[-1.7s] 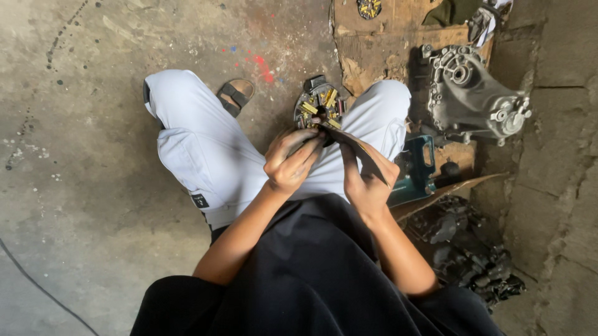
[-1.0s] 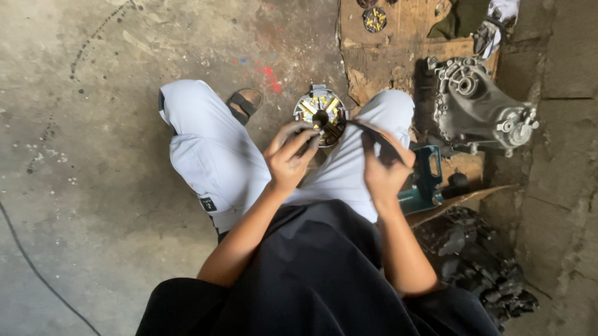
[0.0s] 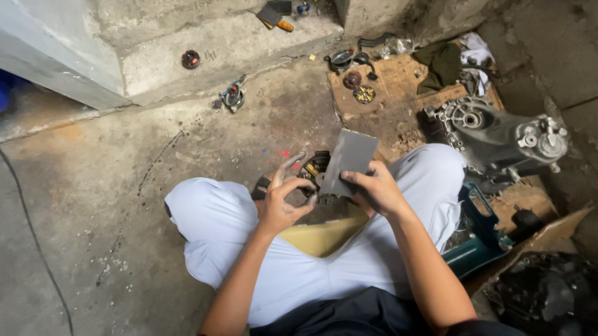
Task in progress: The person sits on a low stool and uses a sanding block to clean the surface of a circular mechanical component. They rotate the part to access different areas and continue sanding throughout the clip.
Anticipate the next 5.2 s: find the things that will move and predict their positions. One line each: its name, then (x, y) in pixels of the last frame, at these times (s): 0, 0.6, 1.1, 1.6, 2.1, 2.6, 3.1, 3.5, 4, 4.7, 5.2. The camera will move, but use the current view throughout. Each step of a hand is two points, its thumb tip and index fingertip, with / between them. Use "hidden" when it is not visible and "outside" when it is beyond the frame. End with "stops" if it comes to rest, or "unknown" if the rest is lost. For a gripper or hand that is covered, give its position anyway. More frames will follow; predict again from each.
round motor brush holder plate with brass parts: (316, 172) (337, 155) (329, 151) (319, 149) (307, 143) (305, 144) (306, 146) (309, 148) stops
dark gray folded sandpaper: (349, 162) (379, 155) (376, 168) (356, 154) (330, 150) (328, 153) (328, 157) (327, 161) stops
left hand: (315, 199)/(312, 185) (328, 173)/(329, 158) (324, 164)/(322, 154) (320, 166)/(316, 156) (318, 164)/(315, 155) (315, 165)/(311, 158) (315, 169)/(312, 161) stops
right hand: (341, 169)/(342, 180) (370, 163)/(377, 128) (376, 168)/(373, 150) (356, 169)/(360, 158) (342, 165)/(337, 149) (334, 160)/(333, 154) (335, 164)/(335, 160) (336, 167)/(332, 160) stops

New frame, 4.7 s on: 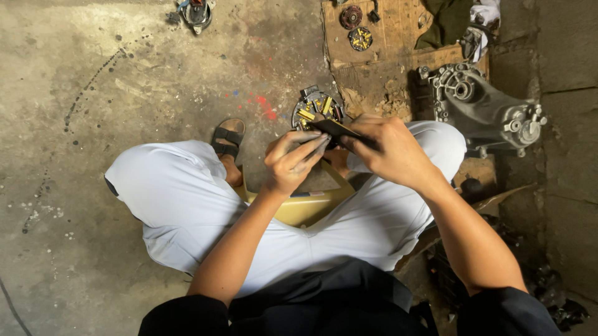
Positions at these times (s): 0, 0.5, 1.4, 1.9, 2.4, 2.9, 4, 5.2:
round motor brush holder plate with brass parts: (319, 114) (318, 113) (328, 118) (331, 119) (330, 130) (334, 130) (331, 134) (324, 153)
dark gray folded sandpaper: (339, 133) (342, 133) (348, 142) (355, 144) (411, 133) (365, 137) (363, 142) (361, 149)
left hand: (320, 142)/(319, 133) (319, 141)/(318, 132) (323, 154)/(326, 144) (326, 150)/(325, 142) (325, 152)/(325, 145) (325, 147)/(323, 135) (317, 155)/(325, 141) (322, 168)/(328, 155)
right hand: (351, 143)/(346, 137) (353, 146)/(344, 134) (356, 154)/(347, 145) (362, 149)/(357, 142) (413, 131)/(412, 126) (371, 133)/(362, 129) (370, 138)/(362, 134) (363, 143)/(354, 136)

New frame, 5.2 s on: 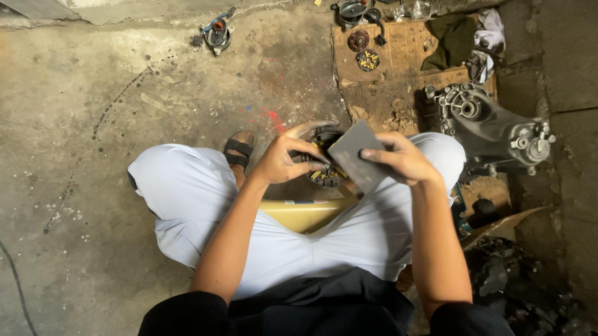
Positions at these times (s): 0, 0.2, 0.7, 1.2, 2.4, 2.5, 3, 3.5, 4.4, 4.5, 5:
round motor brush holder plate with brass parts: (324, 157) (325, 142) (318, 123) (308, 117) (319, 125) (318, 124) (320, 125) (317, 125) (316, 123) (316, 121) (315, 118)
dark gray folded sandpaper: (361, 155) (415, 137) (362, 145) (335, 136) (344, 136) (339, 144) (345, 138) (343, 145) (375, 129) (375, 119) (368, 123)
left hand: (323, 171)/(328, 159) (323, 155)/(326, 144) (319, 135)/(319, 125) (315, 129)/(315, 121) (324, 136)/(325, 125) (321, 136)/(322, 124) (324, 137)/(327, 127) (320, 136)/(322, 125) (324, 130)/(322, 120) (323, 127)/(321, 118) (321, 124)/(318, 115)
right hand: (362, 150)/(354, 144) (412, 141)/(415, 118) (372, 157)/(382, 137) (330, 151)/(333, 138) (338, 146)/(340, 138) (338, 149)/(339, 140) (340, 148)/(341, 142) (336, 150)/(339, 145) (372, 130)/(383, 105) (379, 137)/(383, 99) (374, 128)/(370, 148)

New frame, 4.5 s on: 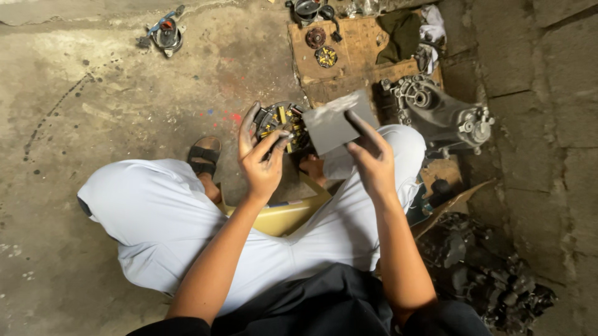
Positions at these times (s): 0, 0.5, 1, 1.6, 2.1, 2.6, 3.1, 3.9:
dark gray folded sandpaper: (340, 122) (333, 126) (329, 134) (320, 140) (311, 133) (310, 135) (313, 140) (309, 143)
right hand: (346, 141)/(346, 102) (340, 131)/(338, 151) (338, 137)/(344, 128) (313, 135)/(329, 87) (306, 143)/(313, 135) (307, 144)/(313, 136) (309, 154)/(313, 145) (306, 156)/(309, 149)

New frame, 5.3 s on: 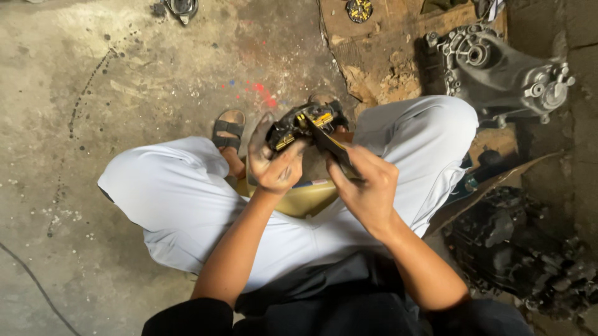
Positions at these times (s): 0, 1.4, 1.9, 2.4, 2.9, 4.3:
round motor brush holder plate with brass parts: (303, 124) (297, 132) (302, 131) (305, 142) stops
dark gray folded sandpaper: (329, 146) (326, 154) (333, 153) (337, 163) (344, 159) (337, 162)
left hand: (301, 134)/(305, 133) (302, 140)/(304, 144) (303, 139)/(308, 139) (314, 147)/(300, 132) (312, 146)/(311, 151) (304, 144)/(316, 142)
right hand: (332, 160)/(333, 143) (330, 166)/(332, 151) (327, 166)/(331, 153) (335, 166)/(338, 151) (334, 167)/(340, 156) (329, 163)/(331, 150)

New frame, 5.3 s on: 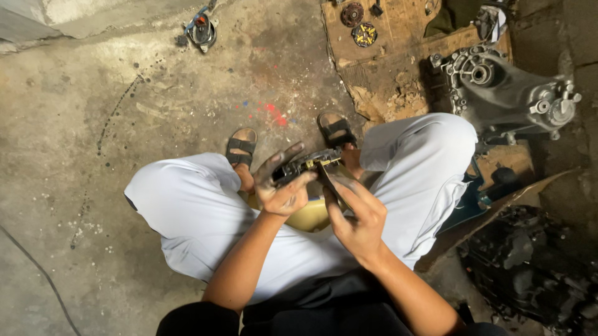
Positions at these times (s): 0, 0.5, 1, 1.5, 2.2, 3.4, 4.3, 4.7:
round motor brush holder plate with brass parts: (306, 165) (309, 151) (301, 141) (305, 146) (306, 147) (311, 135) (336, 139) (312, 129)
dark gray folded sandpaper: (332, 186) (333, 176) (331, 157) (338, 161) (334, 167) (341, 160) (406, 150) (330, 179)
left hand: (310, 168)/(314, 171) (311, 158)/(314, 161) (302, 145)/(310, 144) (301, 153)/(309, 150) (306, 155)/(312, 154) (309, 159)/(314, 142) (329, 160)/(325, 150) (316, 161)/(312, 151)
right hand: (331, 196)/(332, 179) (331, 185)/(330, 171) (326, 165)/(327, 154) (327, 168)/(333, 156) (324, 172)/(329, 161) (340, 165)/(337, 158) (405, 154)/(404, 144) (331, 182)/(331, 164)

